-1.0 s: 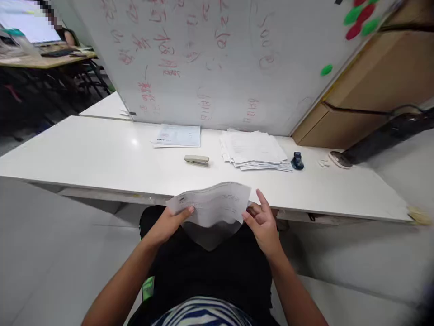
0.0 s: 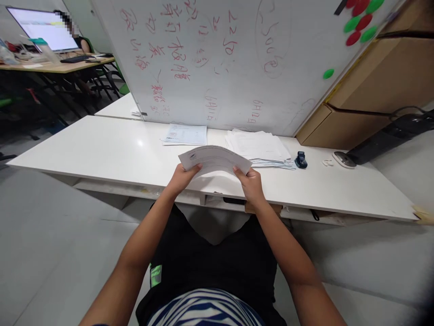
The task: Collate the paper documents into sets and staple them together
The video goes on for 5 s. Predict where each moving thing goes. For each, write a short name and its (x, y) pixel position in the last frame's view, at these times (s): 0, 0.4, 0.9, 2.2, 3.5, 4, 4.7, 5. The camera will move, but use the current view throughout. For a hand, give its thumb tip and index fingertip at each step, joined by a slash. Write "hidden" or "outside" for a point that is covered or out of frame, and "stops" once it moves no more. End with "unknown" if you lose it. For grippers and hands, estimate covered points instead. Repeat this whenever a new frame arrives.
white printed paper set: (214, 159) (240, 153) (245, 158) (227, 151) (224, 157) stops
left hand: (203, 168)/(201, 164) (212, 150)/(213, 145) (205, 149)/(207, 147) (198, 146)/(196, 142) (208, 141)/(206, 137) (209, 141)/(207, 138) (209, 141)/(206, 139) (212, 147)/(209, 143)
right hand: (233, 171)/(230, 169) (247, 161)/(249, 158) (254, 165)/(256, 160) (240, 152)/(238, 154) (233, 158)/(235, 162) stops

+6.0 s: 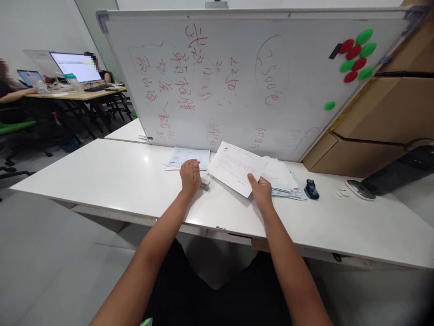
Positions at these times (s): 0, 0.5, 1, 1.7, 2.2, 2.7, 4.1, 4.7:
white printed paper set: (237, 168) (235, 166) (235, 166) (234, 166) (234, 167) (242, 178) (226, 201) (231, 200)
left hand: (195, 164)/(201, 163) (198, 165)/(203, 167) (197, 165)/(202, 167) (197, 165)/(202, 167) (196, 164)/(201, 166) (208, 171)/(204, 160) (210, 209)/(211, 201) (205, 206)/(209, 199)
right hand: (249, 174)/(248, 180) (249, 174)/(246, 178) (248, 174)/(246, 177) (248, 175)/(247, 180) (248, 175)/(247, 181) (260, 184)/(258, 182) (240, 207)/(238, 200) (244, 206)/(244, 201)

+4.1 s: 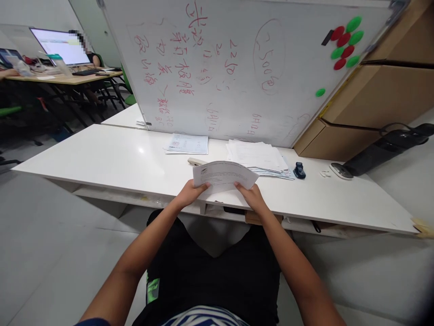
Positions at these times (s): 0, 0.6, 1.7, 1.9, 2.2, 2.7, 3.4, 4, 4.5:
white printed paper set: (224, 176) (228, 175) (228, 174) (227, 171) (187, 125) (187, 140) stops
white printed paper set: hidden hidden hidden hidden hidden (257, 151) (257, 151) (246, 147) (247, 149)
left hand: (210, 184)/(210, 179) (206, 181)/(209, 177) (205, 181)/(208, 177) (201, 178)/(202, 175) (173, 140)/(170, 138) (173, 143)/(169, 140) (243, 168)/(245, 161) (230, 156)/(233, 155) (237, 150)/(231, 144)
right hand: (236, 183)/(235, 178) (240, 182)/(239, 180) (239, 182)/(240, 180) (240, 181)/(240, 179) (240, 180)/(238, 177) (239, 175)/(236, 176) (240, 177)/(236, 177) (245, 161)/(240, 157) (255, 155)/(252, 156)

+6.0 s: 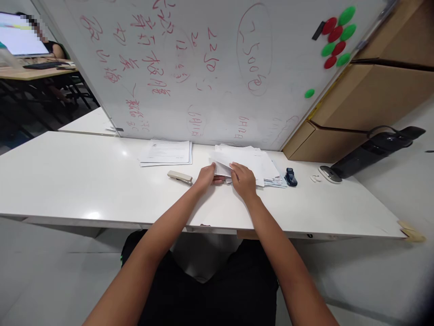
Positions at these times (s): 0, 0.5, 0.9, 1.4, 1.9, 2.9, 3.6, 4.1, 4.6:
white printed paper set: (235, 166) (233, 162) (235, 162) (232, 160) (242, 150) (223, 152) (229, 158) (248, 159) (241, 214)
left hand: (217, 163)/(221, 168) (227, 169)/(224, 170) (228, 166)/(228, 169) (229, 170)/(228, 172) (228, 169)/(219, 175) (215, 157)/(215, 155) (221, 159)/(219, 165) (228, 170)/(225, 169) (220, 209)/(219, 208)
right hand: (234, 171)/(229, 165) (229, 173)/(227, 166) (230, 172)/(226, 166) (235, 170)/(232, 169) (252, 168)/(252, 161) (256, 162)/(266, 156) (244, 165)/(257, 161) (267, 171)/(271, 166) (275, 201)/(277, 191)

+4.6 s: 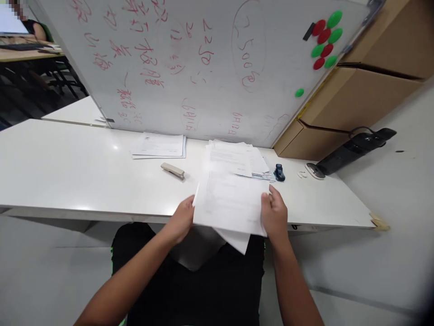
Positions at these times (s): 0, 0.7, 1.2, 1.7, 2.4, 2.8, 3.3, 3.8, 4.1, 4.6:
white printed paper set: (231, 205) (220, 239) (208, 216) (204, 184) (215, 178) (214, 179) stops
left hand: (210, 199)/(209, 199) (200, 245)/(202, 236) (181, 224)/(185, 213) (185, 192)/(186, 185) (173, 150)/(178, 154) (187, 156)/(185, 156) (191, 157)/(186, 159) (198, 162)/(193, 157) (200, 167)/(197, 158) (201, 168)/(197, 159)
right hand: (262, 192)/(265, 184) (246, 229)/(247, 230) (241, 219)/(251, 205) (219, 187)/(220, 182) (227, 188)/(228, 184) (226, 187)/(226, 183) (224, 187)/(226, 182) stops

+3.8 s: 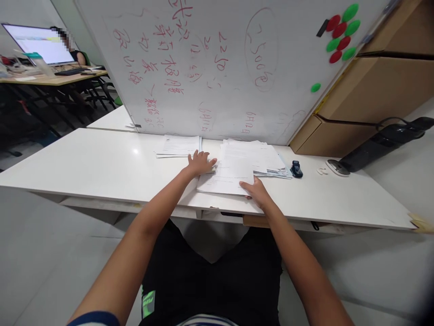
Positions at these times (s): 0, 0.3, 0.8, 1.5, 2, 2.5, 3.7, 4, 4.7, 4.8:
white printed paper set: (227, 174) (227, 173) (229, 175) (230, 175) (231, 173) (259, 158) (245, 165) (246, 164) (245, 165) (238, 164)
left hand: (215, 158)/(210, 154) (217, 163)/(213, 155) (218, 164)/(213, 157) (219, 166)/(217, 159) (217, 158)/(212, 155) (215, 159)/(212, 165) (216, 161)/(214, 162) (217, 161)/(214, 162) (223, 168)/(224, 167) (216, 162)/(218, 162)
right hand: (239, 182)/(241, 176) (240, 182)/(242, 175) (241, 183)/(242, 175) (242, 183)/(243, 175) (243, 181)/(244, 175) (269, 172)/(269, 174) (258, 173)/(261, 172) (258, 173)/(260, 173) (259, 172)/(259, 172) (260, 172)/(255, 172)

